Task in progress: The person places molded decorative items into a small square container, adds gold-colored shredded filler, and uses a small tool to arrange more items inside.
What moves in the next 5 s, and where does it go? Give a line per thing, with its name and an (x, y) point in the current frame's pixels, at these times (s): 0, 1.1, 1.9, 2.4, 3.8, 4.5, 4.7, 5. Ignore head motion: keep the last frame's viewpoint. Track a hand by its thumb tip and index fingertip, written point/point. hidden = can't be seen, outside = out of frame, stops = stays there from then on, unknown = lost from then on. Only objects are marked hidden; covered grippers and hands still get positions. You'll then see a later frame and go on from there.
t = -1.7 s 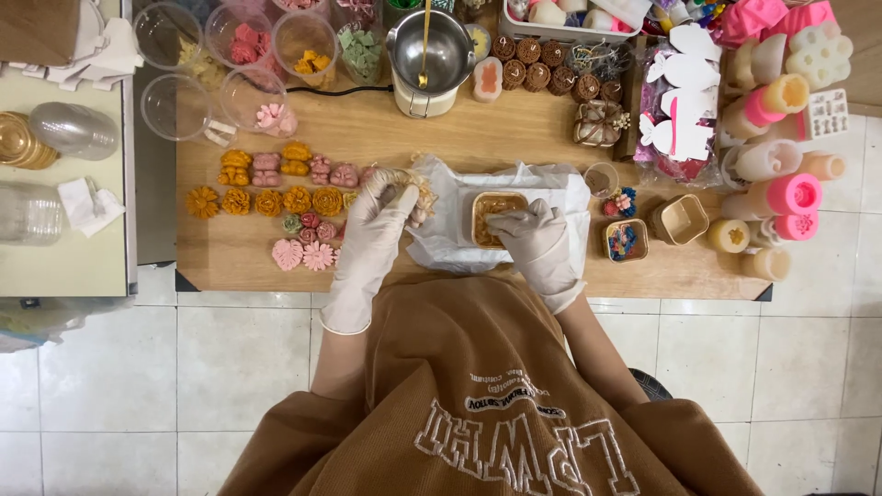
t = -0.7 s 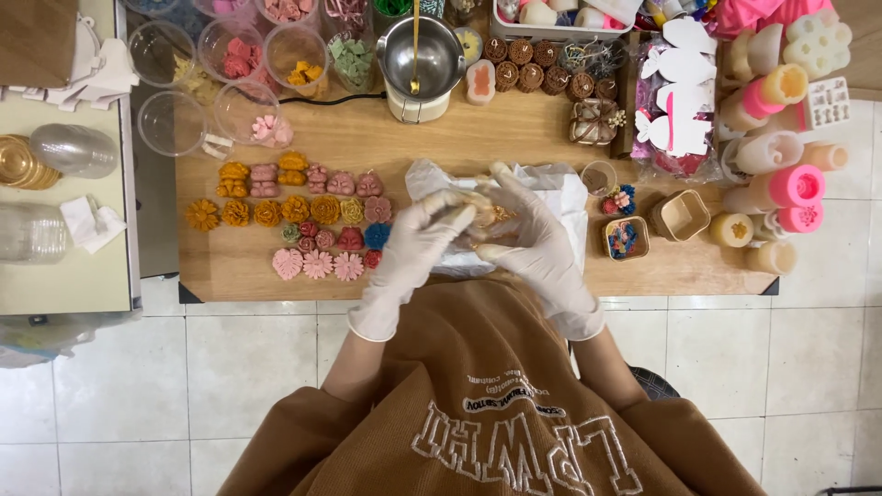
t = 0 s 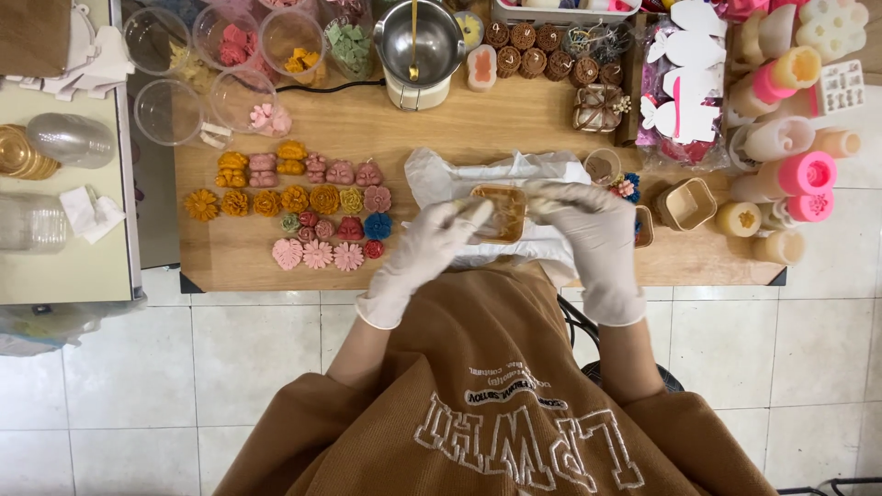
small square kraft container: (499, 214) (500, 205) (498, 212) (503, 214) (540, 227) stops
left hand: (483, 215)/(488, 219) (491, 215)/(486, 204) (479, 217)/(467, 181) (484, 237)/(483, 212) (180, 134)/(100, 95) outside outside outside
right hand: (537, 203)/(537, 191) (514, 226)/(519, 199) (525, 211)/(528, 192) (513, 211)/(538, 167) (315, 272)/(306, 258) outside outside outside

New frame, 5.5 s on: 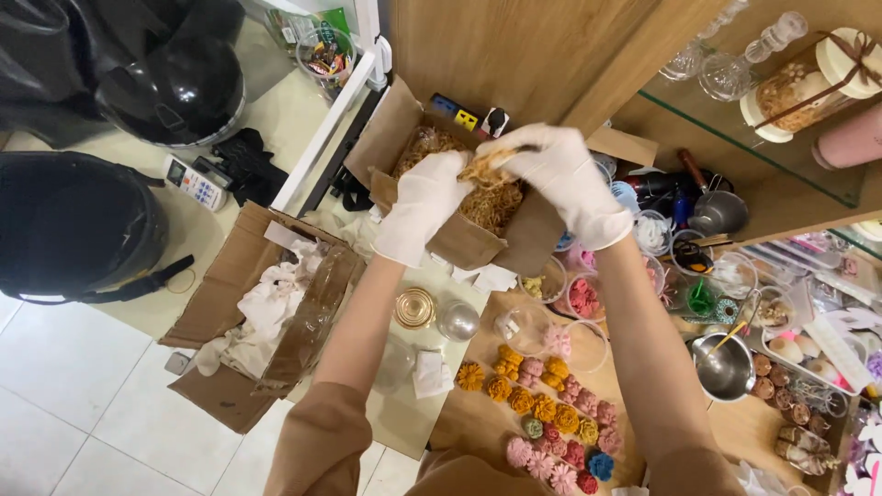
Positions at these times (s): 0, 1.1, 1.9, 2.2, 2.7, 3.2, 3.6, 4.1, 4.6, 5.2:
handful of gold shredded filler: (485, 167) (740, 37) (698, 387) (714, 464) outside outside outside outside outside outside
left hand: (471, 188)/(472, 162) (470, 170)/(479, 164) (686, 395)/(683, 371) (717, 473)/(720, 449) outside outside outside outside outside outside
right hand: (501, 162)/(492, 151) (833, 25)/(830, 6) (749, 436)/(755, 399) outside outside outside outside outside outside outside

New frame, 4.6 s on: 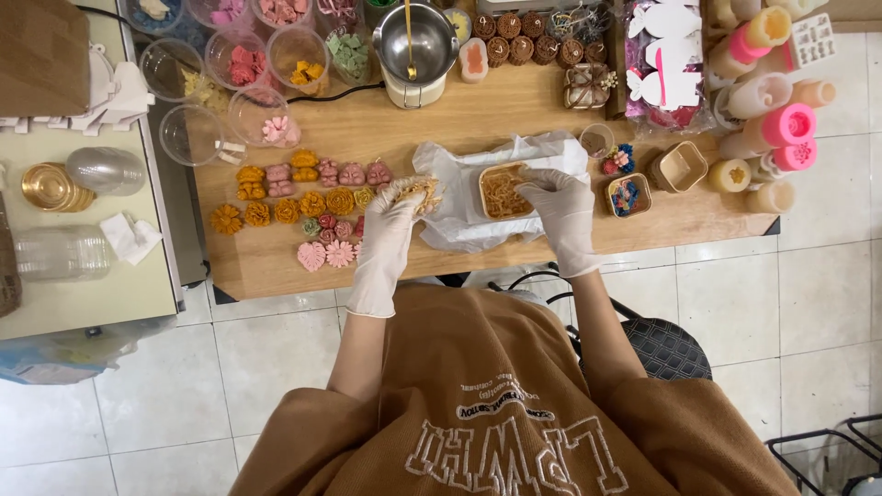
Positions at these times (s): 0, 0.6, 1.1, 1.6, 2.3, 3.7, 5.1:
handful of gold shredded filler: (416, 194) (424, 203) (422, 202) (444, 189) (508, 172) (394, 189) (428, 190)
left hand: (420, 192)/(423, 179) (428, 199)/(432, 186) (425, 200)/(428, 188) (448, 192)/(442, 179) (504, 174)/(502, 166) (396, 185)/(401, 175) (433, 186)/(438, 175)
right hand: (520, 187)/(525, 178) (514, 197)/(521, 193) (533, 184)/(540, 171) (515, 189)/(520, 169) (567, 191)/(568, 178) (517, 184)/(525, 179) (500, 190)/(509, 164)

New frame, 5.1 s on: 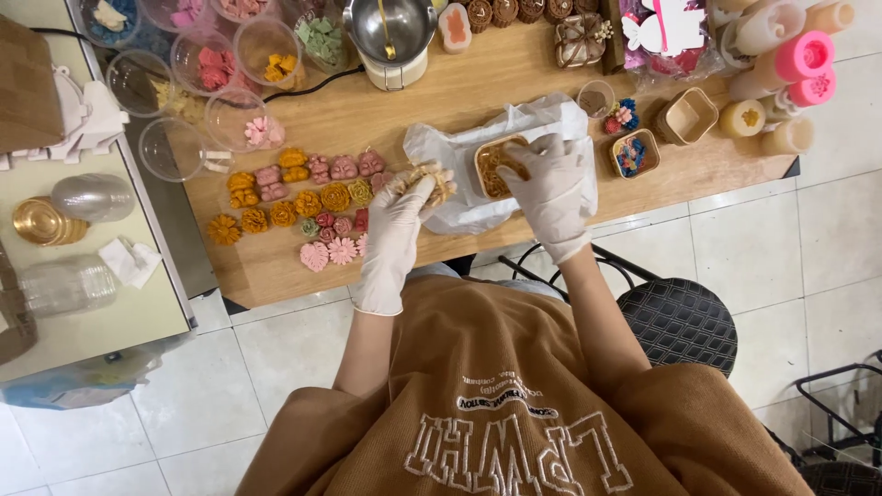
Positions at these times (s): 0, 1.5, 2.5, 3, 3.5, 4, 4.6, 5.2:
handful of gold shredded filler: (426, 183) (352, 164) (285, 189) (306, 181) (397, 183) (504, 164) (576, 125) (499, 171)
left hand: (430, 179)/(435, 167) (324, 158)/(337, 145) (258, 196)/(273, 176) (278, 190)/(294, 173) (373, 177)/(385, 165) (485, 159)/(493, 153) (481, 125)/(506, 114) (416, 153)/(446, 150)
right hand: (500, 173)/(507, 146) (582, 146)/(581, 140) (484, 179)/(492, 152) (491, 173)/(494, 161) (523, 164)/(534, 138) (509, 200)/(530, 144) (578, 123)/(579, 114) (506, 175)/(507, 165)

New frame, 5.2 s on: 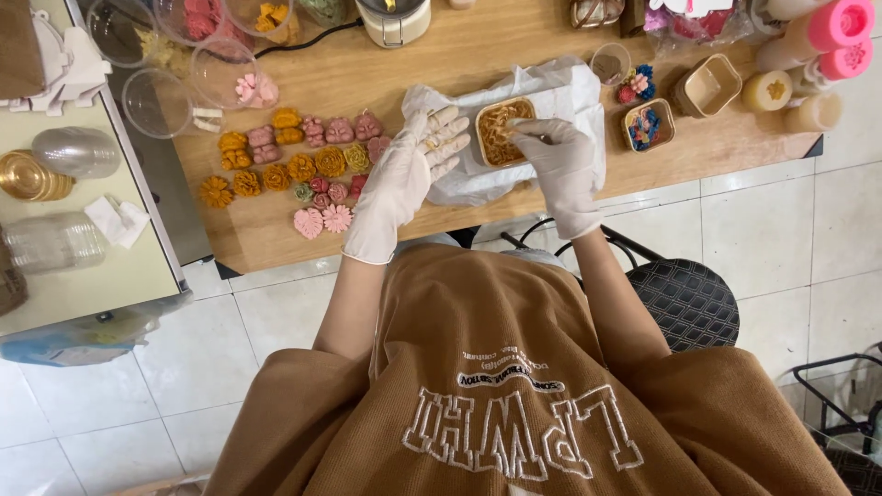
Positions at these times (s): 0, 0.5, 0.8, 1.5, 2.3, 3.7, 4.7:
left hand: (420, 110)/(452, 108) (425, 117)/(458, 115) (430, 118)/(463, 119) (445, 122)/(504, 133) (410, 145)/(455, 149) (621, 288)/(652, 264) (134, 189)/(152, 129)
right hand: (515, 137)/(517, 126) (508, 161)/(504, 142) (493, 181)/(505, 145) (502, 181)/(510, 138) (531, 116)/(538, 108) (797, 132)/(737, 52) (374, 332)/(360, 332)

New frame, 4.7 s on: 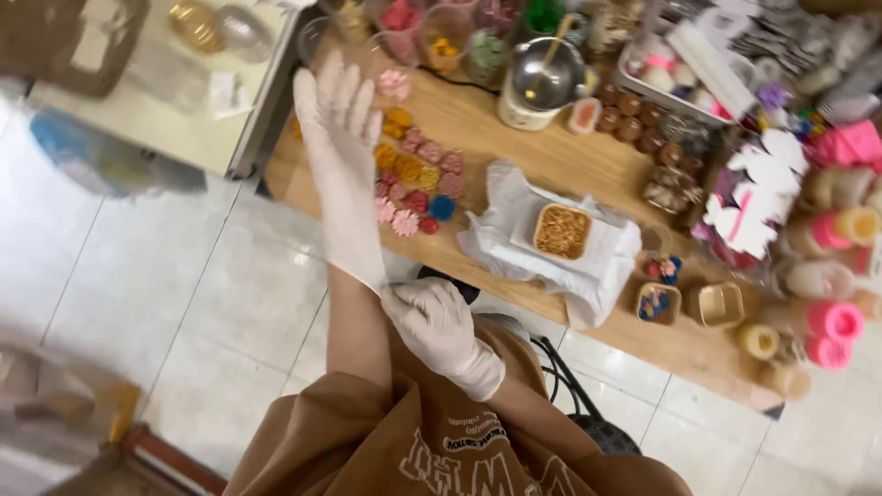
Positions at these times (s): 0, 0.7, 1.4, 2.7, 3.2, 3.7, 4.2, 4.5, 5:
mustard-yellow molded bear figure: (344, 110) (344, 110) (344, 110) (365, 116) (360, 114) (341, 102) (370, 139) (401, 165) (430, 218)
left hand: (300, 80)/(335, 50) (252, 351)/(243, 287) (116, 176)/(127, 119) (381, 146)/(351, 102) (377, 142)/(346, 98) (358, 131)/(331, 90) (377, 179)/(351, 128) (388, 206)/(385, 154) (399, 149)/(413, 101)
right hand: (391, 303)/(387, 294) (430, 261)/(425, 251) (444, 201)/(444, 188) (415, 228)/(422, 213) (410, 232)/(416, 221) (406, 229)/(416, 217) (357, 175)/(411, 153) (400, 187)/(423, 179) (425, 238)/(445, 224)

